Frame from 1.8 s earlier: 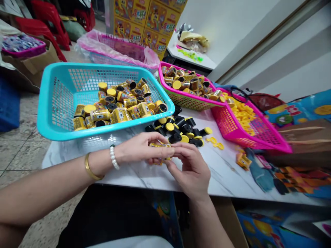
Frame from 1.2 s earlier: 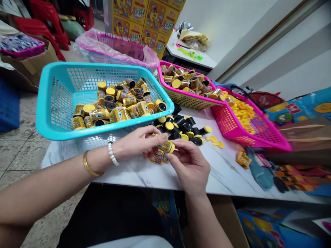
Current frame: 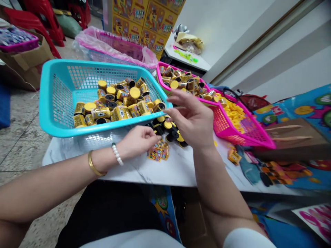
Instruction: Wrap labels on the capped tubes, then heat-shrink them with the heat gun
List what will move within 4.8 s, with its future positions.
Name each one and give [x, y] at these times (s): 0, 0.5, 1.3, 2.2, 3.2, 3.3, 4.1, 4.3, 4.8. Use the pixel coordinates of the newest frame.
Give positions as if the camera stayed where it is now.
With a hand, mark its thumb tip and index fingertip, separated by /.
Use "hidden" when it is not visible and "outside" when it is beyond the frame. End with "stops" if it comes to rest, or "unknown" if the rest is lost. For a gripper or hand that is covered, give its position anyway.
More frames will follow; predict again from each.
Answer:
black tube with yellow cap: hidden hidden hidden hidden [180, 124] [194, 138] [169, 146] [169, 146] [174, 148]
yellow printed label sleeve: hidden [153, 144] [161, 150] [171, 142] [165, 142] [161, 139] [159, 139] [159, 140] [169, 144]
left hand: [162, 136]/[155, 144] [148, 133]/[152, 124] [164, 157]/[164, 148] [173, 142]/[165, 145] [163, 140]/[162, 142] [157, 136]/[158, 137] [158, 134]/[157, 137] [158, 133]/[157, 137] [168, 135]/[162, 135]
right hand: [165, 111]/[167, 98] [167, 152]/[162, 148] [165, 149]/[161, 148] [170, 146]/[168, 151] [179, 130]/[181, 123] [196, 141]/[200, 132] [170, 151]/[174, 144] [170, 151]/[174, 146] [174, 153]/[181, 146]

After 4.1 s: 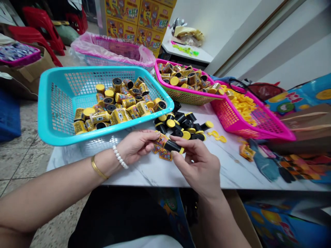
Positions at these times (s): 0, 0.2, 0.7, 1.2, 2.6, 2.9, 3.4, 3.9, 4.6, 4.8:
black tube with yellow cap: [173, 147] [173, 147] [178, 148] [168, 150] [166, 152] [165, 151] [162, 151] [163, 150] [155, 105] [155, 105]
yellow printed label sleeve: [161, 140] [161, 141] [173, 145] [164, 148] [165, 152] [164, 150] [162, 150] [162, 149] [151, 106] [151, 106]
left hand: [160, 135]/[159, 139] [159, 135]/[159, 139] [170, 136]/[163, 136] [178, 154]/[172, 152] [175, 138]/[165, 157] [176, 136]/[164, 153] [174, 134]/[164, 155] [173, 134]/[163, 150] [155, 145]/[153, 148] [157, 143]/[156, 146]
right hand: [173, 152]/[177, 145] [174, 152]/[177, 147] [178, 155]/[185, 146] [171, 161]/[178, 150] [169, 156]/[171, 148] [168, 155]/[170, 149] [165, 160]/[163, 155] [164, 161]/[165, 149] [175, 150]/[171, 149] [182, 148]/[177, 148]

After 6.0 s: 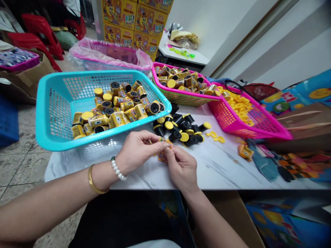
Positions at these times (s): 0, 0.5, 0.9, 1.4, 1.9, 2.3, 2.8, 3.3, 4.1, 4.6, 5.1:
black tube with yellow cap: hidden [165, 127] [166, 127] [179, 143] [174, 144] [166, 148] [165, 151] [162, 149] [162, 155] [162, 142] [129, 104]
yellow printed label sleeve: [167, 142] [158, 141] [159, 145] [161, 141] [162, 142] [159, 143] [162, 150] [159, 149] [161, 155] [160, 142] [127, 107]
left hand: [168, 145]/[163, 146] [158, 143]/[156, 146] [159, 143]/[154, 147] [158, 137]/[156, 140] [159, 134]/[156, 141] [173, 148]/[165, 147] [172, 145]/[162, 150] [170, 151]/[168, 149] [173, 140]/[161, 157] [159, 128]/[156, 148] [150, 135]/[148, 140]
right hand: [165, 149]/[164, 161] [164, 129]/[163, 130] [163, 133]/[165, 126] [182, 147]/[181, 137] [170, 147]/[177, 140] [167, 156]/[168, 141] [167, 155]/[169, 144] [165, 153]/[165, 148] [167, 158]/[167, 151] [166, 144]/[167, 138] [153, 146]/[153, 145]

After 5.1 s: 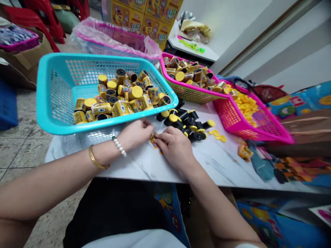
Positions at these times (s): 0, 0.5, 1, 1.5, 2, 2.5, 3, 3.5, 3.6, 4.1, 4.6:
black tube with yellow cap: hidden hidden hidden hidden hidden hidden hidden [164, 137] [165, 135] [176, 135] [176, 139]
yellow printed label sleeve: [154, 138] [153, 142] [170, 136] [171, 139] [171, 138] [172, 139] [169, 138] [159, 128] [158, 128] [161, 131] [164, 135]
left hand: [153, 129]/[151, 133] [154, 133]/[151, 134] [169, 137]/[164, 140] [174, 135]/[168, 142] [170, 131]/[160, 129] [172, 134]/[164, 135] [173, 139]/[167, 142] [160, 127]/[159, 130] [158, 126]/[159, 130] [159, 127]/[160, 129] [164, 126]/[162, 131]
right hand: [155, 140]/[155, 139] [156, 139]/[156, 142] [175, 137]/[172, 144] [179, 141]/[174, 150] [174, 144]/[172, 151] [174, 145]/[172, 151] [172, 144]/[168, 148] [167, 140]/[161, 132] [167, 139]/[163, 130] [173, 137]/[174, 124] [170, 141]/[172, 133]

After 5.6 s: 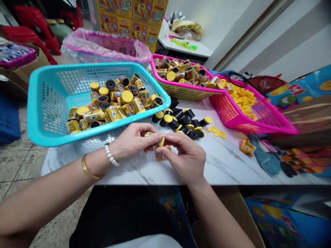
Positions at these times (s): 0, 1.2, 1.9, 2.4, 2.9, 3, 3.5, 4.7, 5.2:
black tube with yellow cap: [157, 141] [145, 105] stops
yellow printed label sleeve: [153, 138] [139, 106] stops
black tube with yellow cap: hidden hidden hidden hidden hidden hidden hidden [172, 138] [161, 147]
yellow printed label sleeve: hidden [163, 145] [164, 144] [167, 145] [167, 138] [168, 136] [162, 137] [160, 136] [157, 145]
left hand: [172, 138]/[161, 143] [161, 147]/[158, 149] [159, 140]/[158, 142] [162, 135]/[162, 145] [164, 140]/[156, 139] [163, 138]/[154, 137] [167, 138]/[160, 141] [160, 127]/[155, 134] [173, 150]/[165, 150]
right hand: [160, 148]/[163, 138] [170, 125]/[171, 124] [168, 138]/[168, 149] [173, 134]/[168, 146] [169, 138]/[165, 149] [169, 138]/[166, 145] [168, 125]/[169, 122] [170, 141]/[179, 134] [162, 154]/[164, 143]

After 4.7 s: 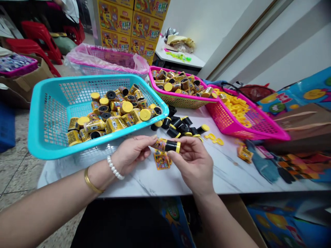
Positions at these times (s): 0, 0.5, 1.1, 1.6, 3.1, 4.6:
black tube with yellow cap: [171, 146] [161, 155] [156, 150] [162, 154] [132, 105] [132, 105]
yellow printed label sleeve: [160, 145] [157, 154] [153, 149] [161, 155] [129, 107] [129, 107]
yellow printed label sleeve: hidden hidden hidden hidden [161, 153] [163, 144]
left hand: [159, 136]/[155, 143] [172, 159]/[165, 159] [170, 156]/[163, 157] [167, 146]/[158, 153] [159, 154]/[158, 155] [161, 139]/[156, 147]
right hand: [169, 151]/[178, 143] [162, 163]/[164, 152] [162, 161]/[162, 151] [166, 161]/[164, 147] [159, 130]/[159, 129] [164, 147]/[163, 153]

